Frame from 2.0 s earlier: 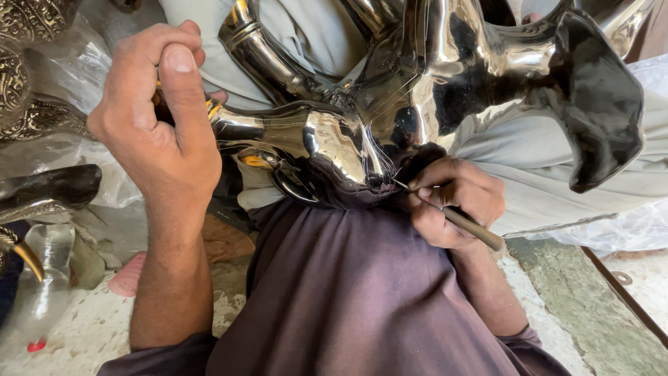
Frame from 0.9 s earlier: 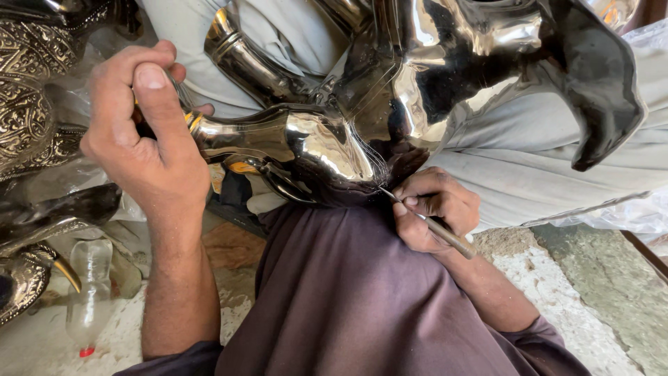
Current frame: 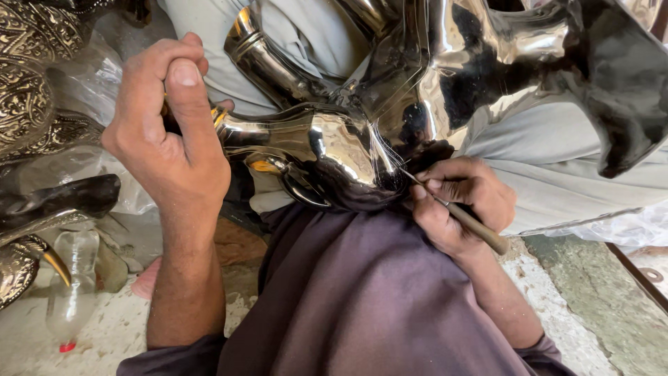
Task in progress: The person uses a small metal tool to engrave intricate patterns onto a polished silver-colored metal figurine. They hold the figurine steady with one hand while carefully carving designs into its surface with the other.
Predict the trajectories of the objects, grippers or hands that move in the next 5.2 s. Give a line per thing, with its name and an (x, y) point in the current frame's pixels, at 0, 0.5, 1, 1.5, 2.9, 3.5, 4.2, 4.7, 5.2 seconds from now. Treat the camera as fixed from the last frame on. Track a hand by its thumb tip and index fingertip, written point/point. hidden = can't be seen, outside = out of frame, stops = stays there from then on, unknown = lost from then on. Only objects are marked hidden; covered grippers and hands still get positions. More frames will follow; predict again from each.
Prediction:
dark polished metal elephant figurine: (428, 96) (415, 88) (409, 94) (416, 97) (413, 96) (408, 95) (405, 93) (385, 100) (391, 99)
wooden-handled engraving tool: (455, 211) (455, 205) (451, 208) (451, 212) (456, 208) (450, 209) (479, 199) (454, 181) (454, 187)
left hand: (179, 64)/(194, 58) (174, 70)/(192, 57) (174, 80)/(195, 64) (176, 79)/(198, 60) (184, 81)/(199, 66) (178, 87)/(197, 67) (188, 84)/(199, 72) (173, 98)/(185, 73) (177, 96)/(192, 73)
right hand: (421, 176)/(442, 188) (420, 173)/(445, 187) (416, 180)/(437, 189) (414, 189)/(436, 199) (420, 176)/(441, 185) (413, 183)/(437, 193) (432, 184)/(440, 180) (407, 184)/(419, 176) (402, 196)/(414, 183)

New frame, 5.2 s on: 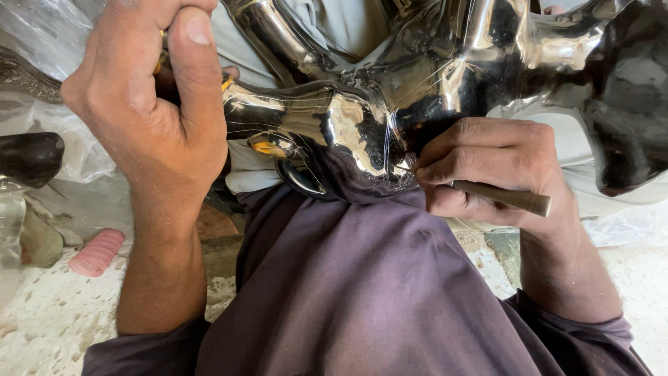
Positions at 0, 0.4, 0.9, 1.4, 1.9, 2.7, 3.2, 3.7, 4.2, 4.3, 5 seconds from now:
dark polished metal elephant figurine: (444, 86) (433, 91) (455, 112) (511, 110) (452, 83) (419, 66) (440, 70) (450, 76) (452, 77) (453, 78) (467, 99)
wooden-handled engraving tool: (475, 189) (487, 181) (510, 159) (523, 164) (478, 156) (466, 141) (473, 151) (479, 162) (470, 165) (468, 165) (500, 154)
left hand: (182, 35)/(204, 7) (179, 43)/(202, 16) (262, 72)/(233, 21) outside (331, 67)/(303, 88) (324, 70)/(296, 59) (317, 80)/(302, 53) (327, 81)/(307, 67) (336, 78)/(312, 70) (337, 79)/(313, 70) (341, 75)/(319, 73)
right hand: (418, 193)/(430, 180) (434, 175)/(445, 178) (470, 147)/(482, 146) (480, 152)/(492, 148) (434, 142)/(455, 141) (416, 129)/(442, 129) (421, 137)/(448, 138) (428, 158)/(451, 156) (421, 144)/(444, 146) (418, 150)/(441, 147) (460, 132)/(475, 138)

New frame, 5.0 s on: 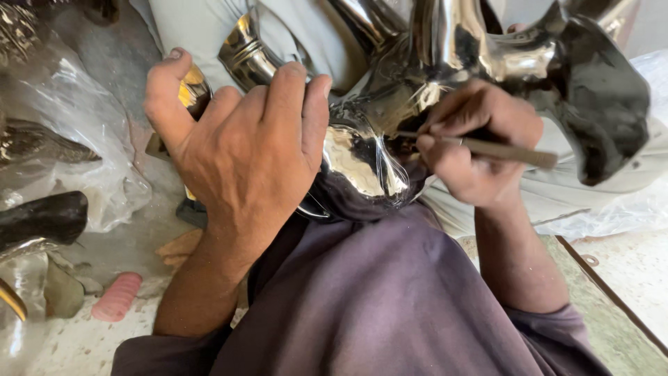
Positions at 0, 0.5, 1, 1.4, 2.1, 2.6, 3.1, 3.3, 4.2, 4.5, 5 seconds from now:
dark polished metal elephant figurine: (430, 99) (414, 179) (430, 121) (557, 117) (575, 96) (563, 55) (507, 53) (513, 53) (525, 13) (529, 16) (509, 11)
wooden-handled engraving tool: (475, 146) outside outside outside outside outside (612, 155) (619, 153) outside (656, 145) (657, 137)
left hand: (312, 90)/(292, 90) (210, 140)/(178, 127) (277, 199)/(273, 165) (443, 245)/(442, 228) (460, 213)/(445, 217) (450, 217)/(480, 119) (401, 197)/(446, 105) (408, 195)/(456, 105) (456, 201)/(414, 46) (457, 191)/(415, 68) (440, 187)/(379, 69)
right hand: (434, 129)/(450, 133) (647, 210)/outside outside outside outside outside (600, 139)/(604, 132) (605, 130)/(611, 131) (659, 111)/outside (628, 111)/(640, 115) (627, 111)/(641, 112)

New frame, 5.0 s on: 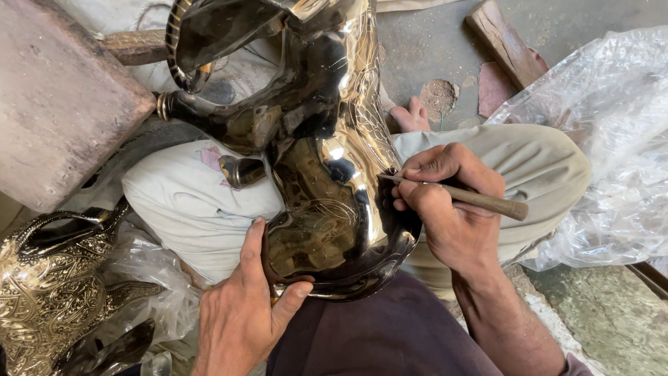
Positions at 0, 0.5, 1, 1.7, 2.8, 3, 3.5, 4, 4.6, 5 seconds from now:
dark polished metal elephant figurine: (329, 136) (328, 139) (325, 137) (319, 134) (314, 135) (317, 140) (322, 139) (322, 142) (320, 142) (314, 142)
wooden-handled engraving tool: (452, 193) (451, 201) (452, 216) (460, 230) (474, 182) (465, 197) (439, 212) (435, 218) (437, 221) (438, 225)
left hand: (302, 279)/(252, 216) (297, 277)/(251, 212) (292, 275)/(245, 210) (283, 272)/(231, 208) (291, 288)/(232, 216) (304, 285)/(243, 212) (306, 283)/(247, 215) (299, 284)/(244, 216) (296, 286)/(244, 217) (294, 291)/(244, 215)
right hand: (413, 183)/(421, 182) (409, 201)/(417, 198) (405, 219)/(416, 218) (417, 233)/(420, 236) (443, 188)/(449, 175) (427, 197)/(433, 190) (402, 198)/(413, 197) (398, 207)/(409, 205) (395, 222)/(408, 219) (397, 227)/(410, 224)

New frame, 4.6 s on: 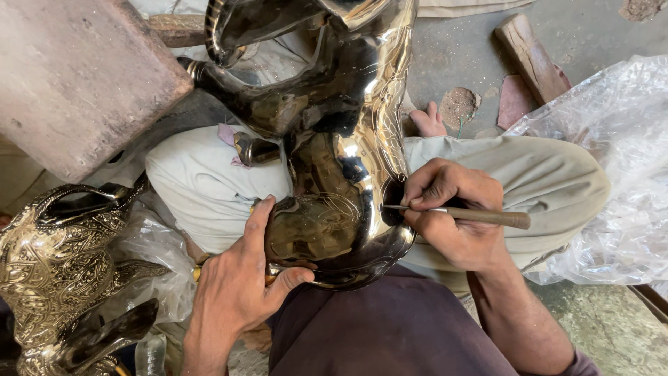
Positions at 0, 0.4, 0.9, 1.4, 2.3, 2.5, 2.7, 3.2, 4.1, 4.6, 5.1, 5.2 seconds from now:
wooden-handled engraving tool: (455, 213) (455, 217) (455, 217) (450, 221) (454, 238) (453, 247) (449, 257) (449, 209) (440, 222) (444, 228) (443, 235) (444, 236)
left hand: (308, 267)/(261, 196) (306, 272)/(261, 195) (307, 271)/(261, 198) (301, 269)/(261, 196) (294, 268)/(258, 200) (293, 266)/(255, 199) (293, 266)/(255, 199) (297, 263)/(256, 197) (294, 265)/(261, 196) stops
right hand: (413, 211)/(427, 208) (415, 216)/(429, 214) (417, 201)/(429, 201) (411, 217)/(422, 215) (415, 238)/(424, 240) (410, 244)/(420, 247) (407, 253)/(421, 256) (406, 205)/(417, 204) (397, 216)/(409, 212) (400, 223)/(414, 223) (401, 231)/(412, 231) (403, 233)/(412, 235)

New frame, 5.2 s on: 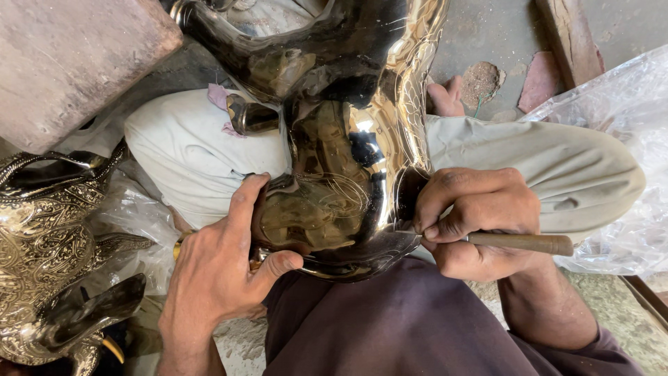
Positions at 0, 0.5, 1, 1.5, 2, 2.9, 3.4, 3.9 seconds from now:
dark polished metal elephant figurine: (357, 102) (352, 98) (353, 105) (345, 101) (345, 101) (341, 121) (314, 168) (292, 169)
wooden-handled engraving tool: (485, 239) (481, 252) (473, 275) (477, 253) (478, 258) (518, 227) (488, 198) (508, 200)
left hand: (298, 254)/(255, 176) (296, 250)/(254, 175) (299, 253)/(253, 176) (288, 253)/(247, 172) (280, 249)/(244, 174) (279, 261)/(224, 178) (295, 352)/(210, 249) (322, 336)/(250, 228)
right hand: (434, 231)/(447, 235) (426, 243)/(442, 248) (417, 261)/(440, 270) (427, 230)/(442, 235) (423, 231)/(442, 238) (491, 204)/(486, 194) (493, 224)/(449, 176) (475, 171)/(467, 145)

